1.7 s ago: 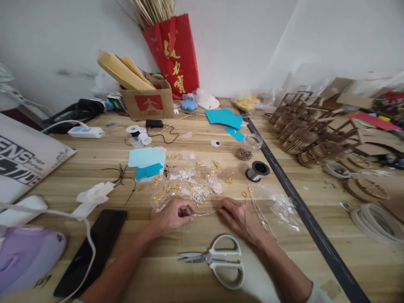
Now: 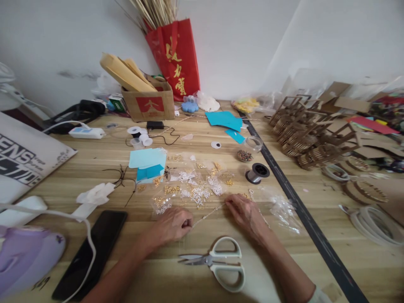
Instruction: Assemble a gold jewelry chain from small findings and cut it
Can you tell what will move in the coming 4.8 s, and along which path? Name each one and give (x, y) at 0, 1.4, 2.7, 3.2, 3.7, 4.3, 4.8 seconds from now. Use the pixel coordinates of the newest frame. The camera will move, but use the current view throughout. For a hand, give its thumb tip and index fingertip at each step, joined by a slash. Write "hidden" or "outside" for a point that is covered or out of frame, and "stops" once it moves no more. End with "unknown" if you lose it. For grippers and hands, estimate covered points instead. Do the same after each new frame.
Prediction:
left hand: (187, 227)/(189, 231) (186, 228)/(188, 232) (191, 226)/(190, 230) (191, 220)/(191, 223) (190, 211)/(191, 213) (188, 228)/(191, 232) (186, 229)/(188, 233)
right hand: (229, 203)/(226, 206) (222, 221)/(221, 228) (183, 281)/(185, 282) (210, 243)/(211, 253) (213, 229)/(217, 230) (211, 219)/(213, 223) (210, 219)/(210, 224)

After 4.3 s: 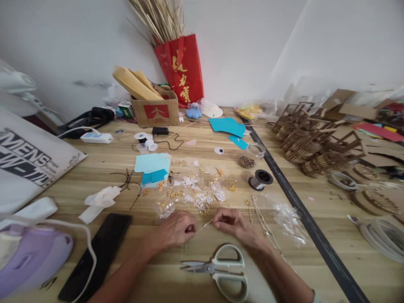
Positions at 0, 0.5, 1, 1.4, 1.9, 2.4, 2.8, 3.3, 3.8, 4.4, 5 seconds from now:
thin beaded gold chain: (206, 224) (204, 226) (202, 227) (203, 227) (201, 229) (201, 228) (201, 228) (205, 224) (205, 225) (200, 229) (200, 230)
left hand: (190, 233)/(194, 238) (189, 234)/(191, 239) (197, 232)/(200, 231) (196, 229)/(197, 234) (197, 229)/(197, 234) (197, 230)/(197, 235) (197, 229)/(198, 234) (196, 219)/(195, 224) (192, 210)/(192, 215) (189, 205)/(190, 209) (185, 202)/(187, 206)
right hand: (213, 225)/(215, 229) (212, 225)/(212, 230) (208, 228)/(206, 234) (206, 231)/(203, 227) (204, 232)/(198, 231) (205, 231)/(199, 232) (206, 230)/(201, 234) (218, 211)/(217, 215) (213, 217)/(210, 221) (203, 234)/(203, 239) (207, 228)/(203, 230)

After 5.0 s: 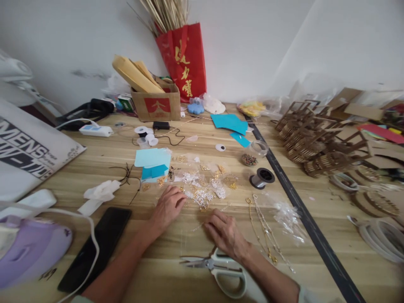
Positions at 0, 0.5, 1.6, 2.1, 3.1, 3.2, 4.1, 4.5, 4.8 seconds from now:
thin beaded gold chain: (199, 226) (200, 226) (200, 227) (200, 227) (206, 221) (206, 221) (204, 226) stops
left hand: (185, 198)/(187, 202) (183, 198)/(184, 203) (184, 199)/(184, 203) (184, 198)/(183, 203) (184, 193)/(188, 194) (185, 193)/(187, 194) (203, 212)/(206, 212) (200, 209)/(203, 211) (194, 203)/(200, 205)
right hand: (207, 224)/(202, 227) (207, 224)/(204, 228) (207, 224)/(202, 228) (207, 224)/(202, 227) (213, 214)/(210, 218) (214, 215)/(211, 219) (214, 216)/(212, 219) (207, 220)/(206, 223) (206, 210)/(206, 214)

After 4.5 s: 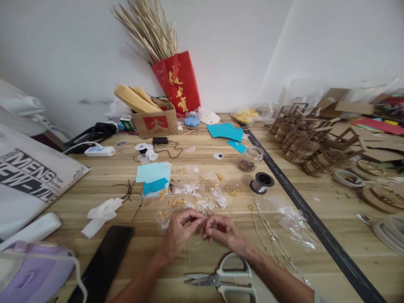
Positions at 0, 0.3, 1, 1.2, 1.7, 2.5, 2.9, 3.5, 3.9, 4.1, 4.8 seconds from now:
left hand: (201, 220)/(204, 221) (195, 214)/(200, 216) (200, 217)/(201, 222) (202, 215)/(198, 230) (202, 217)/(200, 226) (196, 212)/(198, 219) (191, 212)/(189, 219) (185, 239)/(185, 245) (181, 250)/(185, 248) (183, 243)/(187, 244) (193, 241)/(195, 247)
right hand: (207, 231)/(208, 234) (206, 220)/(207, 224) (208, 222)/(206, 226) (207, 224)/(204, 228) (203, 233)/(198, 236) (203, 236)/(198, 238) (204, 234)/(200, 238) (205, 232)/(203, 237) (205, 232)/(203, 238) (205, 231)/(204, 235) (207, 225)/(208, 230)

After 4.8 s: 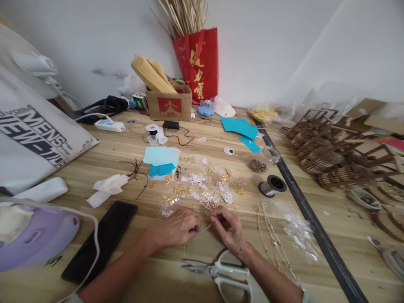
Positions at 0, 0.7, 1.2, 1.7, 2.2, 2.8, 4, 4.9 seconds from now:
left hand: (195, 230)/(196, 235) (195, 230)/(196, 234) (196, 229)/(196, 234) (198, 227)/(199, 231) (194, 226)/(198, 229) (199, 225)/(199, 229) (197, 220)/(203, 220) (197, 219)/(201, 221)

